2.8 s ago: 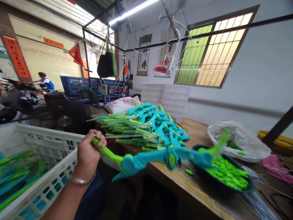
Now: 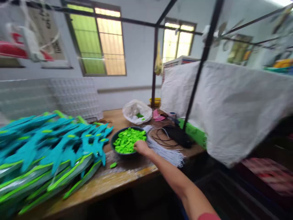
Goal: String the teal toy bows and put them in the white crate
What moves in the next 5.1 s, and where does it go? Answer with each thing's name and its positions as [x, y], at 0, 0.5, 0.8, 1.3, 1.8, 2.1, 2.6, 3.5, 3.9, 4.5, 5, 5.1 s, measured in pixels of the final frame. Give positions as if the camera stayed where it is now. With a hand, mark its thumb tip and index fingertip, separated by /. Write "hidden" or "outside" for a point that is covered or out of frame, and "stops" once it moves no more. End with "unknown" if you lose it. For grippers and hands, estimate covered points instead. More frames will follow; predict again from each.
right hand: [133, 148]/[135, 144] [133, 148]/[134, 144] [126, 147]/[129, 144] outside outside outside unknown

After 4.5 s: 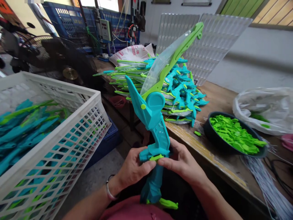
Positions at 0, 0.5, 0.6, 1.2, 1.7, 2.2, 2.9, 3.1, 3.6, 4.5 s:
teal and green toy bow: [157, 152] [159, 151] [159, 150] [153, 157] [136, 177] [147, 148] [160, 146] [160, 147] [160, 150] [156, 146]
small green plastic cap: [156, 158] [157, 155] [157, 154] [147, 160] [135, 187] hidden hidden hidden hidden hidden
small green plastic cap: [197, 133] [197, 133] [197, 133] hidden hidden [191, 156] [165, 152] [166, 150] [165, 153] [161, 149]
left hand: [157, 161]/[158, 164] [157, 157]/[155, 162] [158, 156]/[156, 162] [140, 141]/[158, 143] [133, 167]/[155, 151] [146, 147]/[149, 140] [161, 152]/[162, 140] [165, 154]/[163, 143] [164, 154]/[162, 145] [159, 152]/[158, 145]
right hand: [158, 159]/[156, 147] [159, 155]/[158, 148] [159, 154]/[159, 148] [188, 128]/[185, 131] [192, 133]/[191, 131] [193, 163]/[190, 156] [168, 151]/[167, 148] [167, 148]/[174, 135] [165, 152]/[162, 145] [161, 148]/[161, 143]

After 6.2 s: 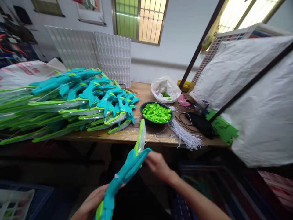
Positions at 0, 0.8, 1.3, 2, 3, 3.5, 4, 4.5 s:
teal and green toy bow: [108, 207] outside outside [101, 216] outside outside outside outside
small green plastic cap: [99, 211] outside outside [94, 218] outside outside outside outside
white bowstring: hidden [136, 176] [123, 183] [118, 216] [118, 219] outside outside outside
left hand: [111, 189]/[119, 185] [112, 216]/[117, 216] [108, 213]/[113, 214] [103, 195]/[114, 198] [106, 204]/[112, 206] [107, 210]/[113, 214] [106, 209]/[115, 210] [103, 210]/[112, 213]
right hand: [147, 159]/[145, 161] [148, 143]/[147, 142] [144, 151]/[140, 157] [115, 178]/[115, 179] [112, 190]/[112, 185] [110, 192]/[110, 193] [110, 194]/[113, 192] [111, 203]/[112, 212]

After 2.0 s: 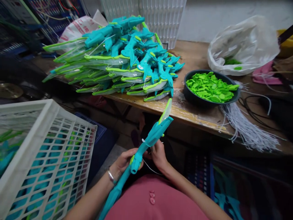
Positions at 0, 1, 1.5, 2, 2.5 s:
teal and green toy bow: [136, 161] [139, 166] [139, 169] [138, 169] [136, 169]
small green plastic cap: [132, 160] [136, 164] [136, 167] [135, 166] [133, 167]
left hand: [138, 149]/[146, 154] [140, 155]/[144, 158] [140, 159]/[144, 163] [140, 158]/[146, 162] [138, 158]/[143, 162]
right hand: [148, 141]/[148, 141] [144, 148]/[144, 144] [144, 149]/[143, 149] [143, 150]/[144, 149] [144, 157]/[144, 162]

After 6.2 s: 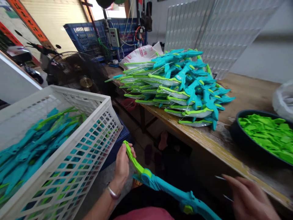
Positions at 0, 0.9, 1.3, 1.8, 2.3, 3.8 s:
teal and green toy bow: [189, 202] [130, 177] [131, 177] [130, 177] [139, 169] outside
white bowstring: [221, 178] [134, 179] [134, 179] [133, 179] [138, 169] [149, 165]
left hand: [126, 143]/[131, 145] [122, 171]/[137, 177] [124, 170]/[138, 178] [124, 171]/[138, 178] [132, 157]/[147, 164] [147, 164]/[151, 169]
right hand: [221, 180]/[212, 170] [142, 177]/[135, 177] [145, 178]/[135, 179] [143, 178]/[134, 177] [143, 174]/[136, 163] [150, 163]/[153, 170]

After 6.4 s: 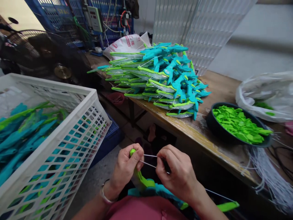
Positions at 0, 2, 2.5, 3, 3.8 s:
left hand: [142, 149]/[140, 160] [123, 102]/[119, 95] outside outside unknown

